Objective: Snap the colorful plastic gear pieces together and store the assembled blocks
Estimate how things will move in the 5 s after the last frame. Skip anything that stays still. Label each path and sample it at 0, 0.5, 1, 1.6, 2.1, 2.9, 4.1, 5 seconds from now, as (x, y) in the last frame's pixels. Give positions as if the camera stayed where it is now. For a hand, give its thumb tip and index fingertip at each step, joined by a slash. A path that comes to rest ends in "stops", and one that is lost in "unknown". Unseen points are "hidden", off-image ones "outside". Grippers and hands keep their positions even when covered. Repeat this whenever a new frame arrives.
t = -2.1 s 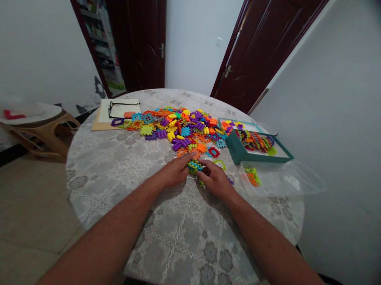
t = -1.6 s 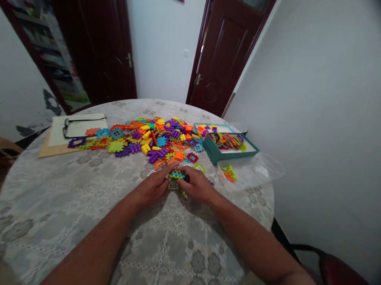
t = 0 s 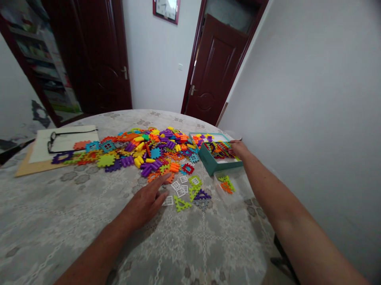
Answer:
lime green triangle pieces: (182, 204) (182, 204) (182, 204) (182, 204) (181, 212) (183, 212) (181, 202) (179, 203)
purple triangle piece: (202, 195) (202, 195) (202, 196) (190, 193) (188, 193) (187, 193) (188, 194) hidden

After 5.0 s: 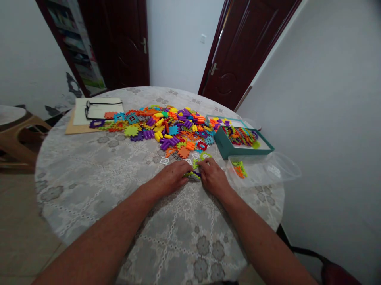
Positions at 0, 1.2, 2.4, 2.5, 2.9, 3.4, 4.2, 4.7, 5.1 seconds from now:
lime green triangle pieces: (193, 175) (193, 177) (239, 170) stops
purple triangle piece: hidden hidden (191, 165) (188, 163) (200, 169) (218, 170) (250, 173) stops
stack of lime, yellow and orange gear pieces: (206, 158) (206, 158) (206, 158) (206, 158) (206, 158) (206, 158) (202, 157) (205, 156) (183, 166)
left hand: (187, 179)/(192, 175) (188, 178)/(191, 176) (165, 157)/(165, 152) (165, 159)/(163, 154) (166, 165)/(166, 161) (170, 165)/(171, 157) (177, 167)/(180, 164) (178, 164)/(181, 160) (181, 165)/(185, 161)
right hand: (202, 170)/(198, 166) (199, 180)/(194, 173) (197, 172)/(193, 161) (191, 174)/(187, 163) (202, 173)/(196, 166) (247, 158)/(243, 153) (206, 165)/(201, 158) (208, 158)/(208, 149) (191, 163)/(186, 160)

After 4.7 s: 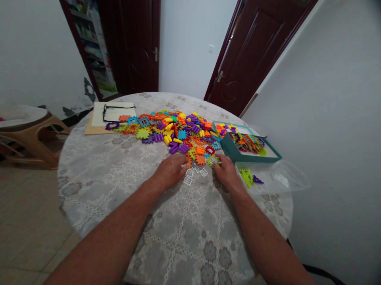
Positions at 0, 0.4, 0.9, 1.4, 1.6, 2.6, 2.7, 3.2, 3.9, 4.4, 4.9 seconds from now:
stack of lime, yellow and orange gear pieces: (213, 161) (192, 169) (188, 165) (187, 164) (187, 164) (188, 164) (188, 164) (190, 160) (187, 159) (186, 161) (187, 167)
orange ribbed block: (201, 150) (201, 150) (199, 151) (228, 123) hidden hidden hidden hidden hidden hidden hidden
left hand: (186, 167)/(189, 164) (190, 168)/(193, 165) (185, 164)/(188, 163) (183, 164)/(186, 163) (184, 164)/(187, 163) (181, 165)/(186, 164) (181, 165)/(186, 164) (186, 164)/(189, 163) (185, 163)/(189, 155) (183, 163)/(190, 155) (188, 171)/(189, 168)
right hand: (215, 163)/(215, 155) (199, 167)/(194, 164) (200, 154)/(197, 146) (225, 126)/(226, 119) (218, 135)/(217, 131) (208, 152)/(206, 151) (207, 152)/(205, 152) (198, 157)/(195, 157) (206, 150)/(205, 149) (196, 164)/(191, 161) (197, 165)/(199, 158)

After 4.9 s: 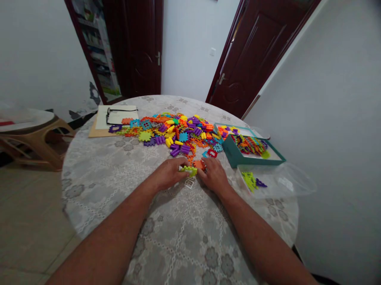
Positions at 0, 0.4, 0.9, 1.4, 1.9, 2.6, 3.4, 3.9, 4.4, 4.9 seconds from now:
stack of lime, yellow and orange gear pieces: (189, 169) (193, 172) (193, 175) (192, 174) (192, 174) (191, 175) (193, 177) stops
purple ribbed block: (185, 149) (185, 149) (185, 149) (185, 149) (185, 149) (175, 152) hidden hidden (182, 145) (195, 137)
purple ribbed block: (175, 150) (175, 150) (175, 150) (175, 150) (175, 150) (172, 154) (167, 159) (166, 157) (152, 168) (152, 168)
left hand: (189, 173)/(190, 171) (191, 176)/(191, 173) (188, 177)/(192, 167) (188, 178)/(191, 173) (188, 179)/(191, 173) (189, 180)/(191, 173) (190, 182)/(191, 176) stops
right hand: (199, 167)/(200, 161) (206, 162)/(203, 161) (199, 171)/(199, 181) (196, 160)/(194, 159) (186, 153)/(182, 146) (174, 160)/(168, 149) (172, 162)/(169, 159) (174, 162)/(167, 161) (180, 150)/(179, 149) (196, 142)/(194, 140)

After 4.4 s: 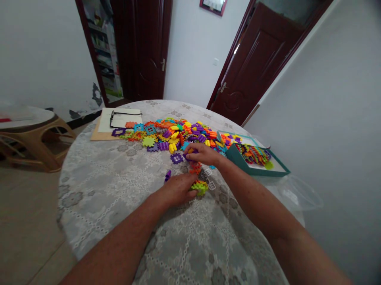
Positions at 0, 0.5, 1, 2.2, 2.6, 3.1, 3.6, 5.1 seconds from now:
stack of lime, yellow and orange gear pieces: (200, 187) (200, 187) (202, 185) (205, 195) (191, 165) (179, 152) (185, 156) (197, 186)
purple ribbed block: (189, 153) (201, 144) hidden hidden hidden hidden hidden hidden
purple ribbed block: (168, 176) (168, 176) (168, 176) (172, 167) (230, 134) hidden hidden hidden
left hand: (196, 193)/(200, 186) (197, 193)/(198, 188) (197, 192)/(199, 188) (200, 201)/(205, 192) (190, 169)/(190, 163) (181, 154)/(176, 151) (187, 160)/(183, 158) (193, 191)/(196, 188)
right hand: (187, 158)/(185, 157) (202, 150)/(200, 147) unknown

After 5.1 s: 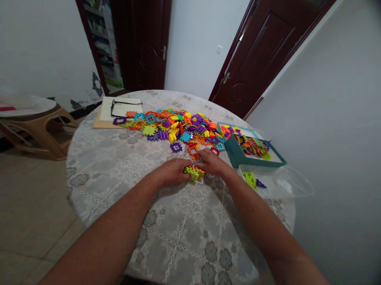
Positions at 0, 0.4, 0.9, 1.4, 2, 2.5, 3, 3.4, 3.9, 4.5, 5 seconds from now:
stack of lime, yellow and orange gear pieces: (193, 173) (194, 172) (193, 172) (195, 167) (195, 170) (198, 171) (200, 171) (205, 169) (258, 136) (249, 140) (253, 139)
orange triangle piece: (195, 157) (198, 157) (210, 152) (262, 167) (258, 176) stops
left hand: (189, 177)/(193, 174) (189, 176)/(192, 174) (190, 175)/(190, 175) (194, 172)/(193, 171) (193, 174)/(195, 173) (192, 174)/(201, 167) (195, 173)/(203, 163) (196, 172)/(203, 160) (194, 169)/(200, 163) (191, 163)/(194, 160) (190, 159)/(189, 158)
right hand: (197, 166)/(195, 157) (196, 166)/(197, 157) (206, 155)/(206, 152) (257, 165)/(257, 166) (197, 178)/(195, 168) (202, 179)/(200, 167) (202, 176)/(201, 167) (209, 174)/(208, 167) (260, 135)/(260, 135) (261, 140)/(256, 137) (200, 195)/(197, 190)

